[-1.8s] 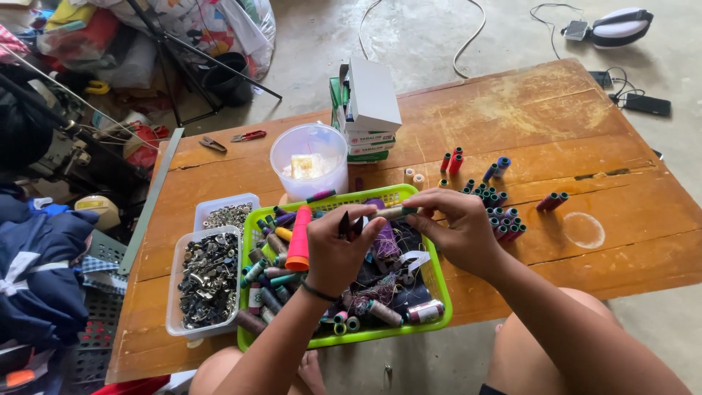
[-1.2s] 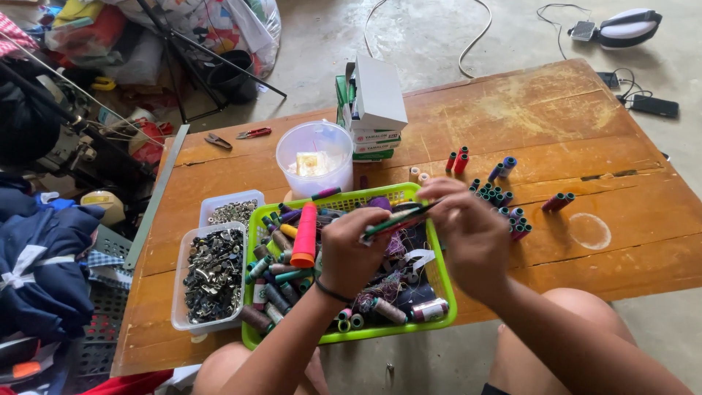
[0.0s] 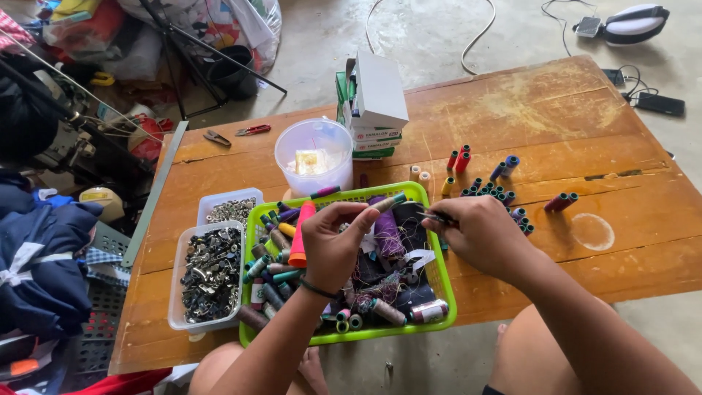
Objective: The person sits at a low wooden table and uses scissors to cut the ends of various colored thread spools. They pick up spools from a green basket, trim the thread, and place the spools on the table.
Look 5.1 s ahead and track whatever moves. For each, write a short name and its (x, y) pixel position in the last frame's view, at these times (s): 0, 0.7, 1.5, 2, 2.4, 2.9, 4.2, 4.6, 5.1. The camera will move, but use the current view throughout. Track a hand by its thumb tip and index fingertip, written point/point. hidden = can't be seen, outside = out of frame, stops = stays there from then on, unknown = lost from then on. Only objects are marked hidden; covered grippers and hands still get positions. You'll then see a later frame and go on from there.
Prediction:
thread snips: (439, 217) (438, 247) (438, 215) (430, 233) (431, 228) hidden (477, 176) (460, 192) (446, 212)
grey-beige thread spool with teal core: (386, 203) (367, 191) (401, 213) (373, 196) (380, 202) (403, 212) (459, 188) (455, 202) (449, 224)
left hand: (379, 213)/(370, 205) (351, 197)/(353, 199) (394, 225)/(383, 219) (370, 210)/(358, 202) (374, 214)/(366, 205) (388, 222)/(390, 219) (382, 213)/(384, 232) stops
right hand: (431, 222)/(429, 217) (396, 250)/(398, 257) (398, 219)/(402, 228) (394, 235)/(396, 244) (419, 235)/(414, 209) (419, 234)/(414, 221) (475, 188)/(477, 179) (461, 204)/(460, 193) (453, 221)/(454, 216)

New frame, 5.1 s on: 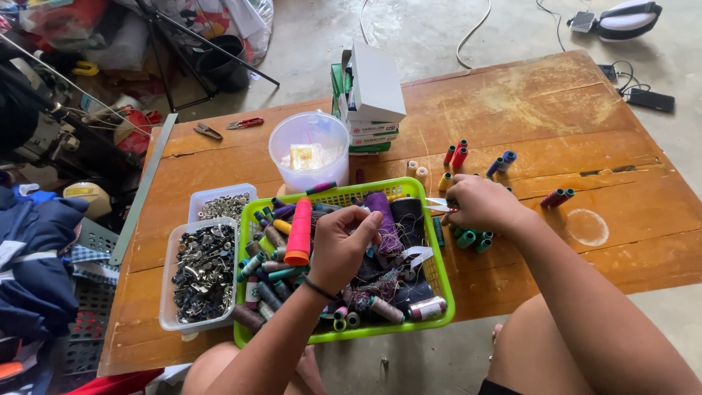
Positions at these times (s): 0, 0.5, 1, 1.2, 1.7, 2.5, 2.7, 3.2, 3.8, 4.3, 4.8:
thread snips: (443, 207) (446, 208) (443, 208) (454, 199) (401, 203) (391, 226) (394, 224) (402, 225) (409, 223) (413, 222) (398, 236)
large purple thread cone: (384, 224) (384, 224) (384, 224) (384, 224) (384, 224) (374, 237) (372, 240) (378, 297) stops
large black thread cone: (409, 222) (409, 222) (409, 222) (409, 222) (409, 222) (406, 224) (405, 225) (404, 226) (421, 243) (422, 268) (422, 268)
white fabric scrap: hidden hidden hidden hidden (361, 224) (360, 262) (354, 266) (331, 297) stops
left hand: (380, 213)/(383, 230) (379, 214)/(383, 230) (380, 215)/(383, 227) (381, 216)/(385, 225) (347, 211)/(342, 200) (353, 277)/(348, 264) (344, 285)/(337, 273) (367, 252)/(369, 234) (364, 241)/(367, 220) (366, 273)/(382, 270) (373, 244)/(368, 244)
right hand: (450, 217)/(451, 211) (450, 222)/(454, 216) (446, 225)/(455, 217) (455, 219)/(464, 209) (382, 226)/(386, 188) (383, 271)/(377, 218) (392, 259)/(387, 233) (396, 246)/(389, 224) (417, 268)/(397, 254) (410, 227)/(404, 217) (418, 239)/(401, 234)

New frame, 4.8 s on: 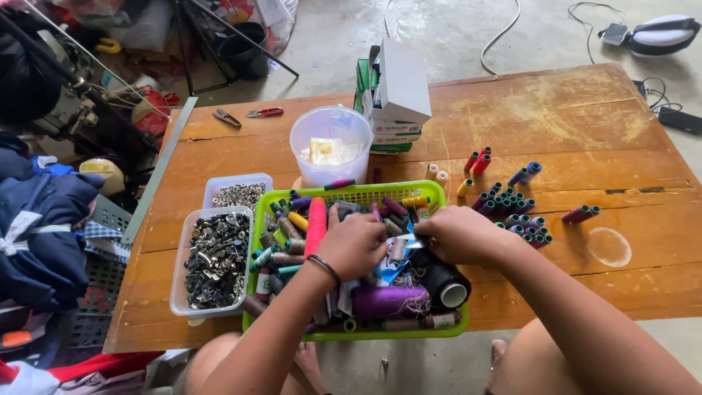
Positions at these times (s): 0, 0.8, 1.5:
thread snips: (414, 240) (416, 199) (459, 197)
left hand: (388, 246)/(382, 245) (391, 266)/(397, 262) (402, 220)/(396, 217)
right hand: (434, 245)/(417, 239) (420, 214)/(417, 194) (423, 205)/(423, 191)

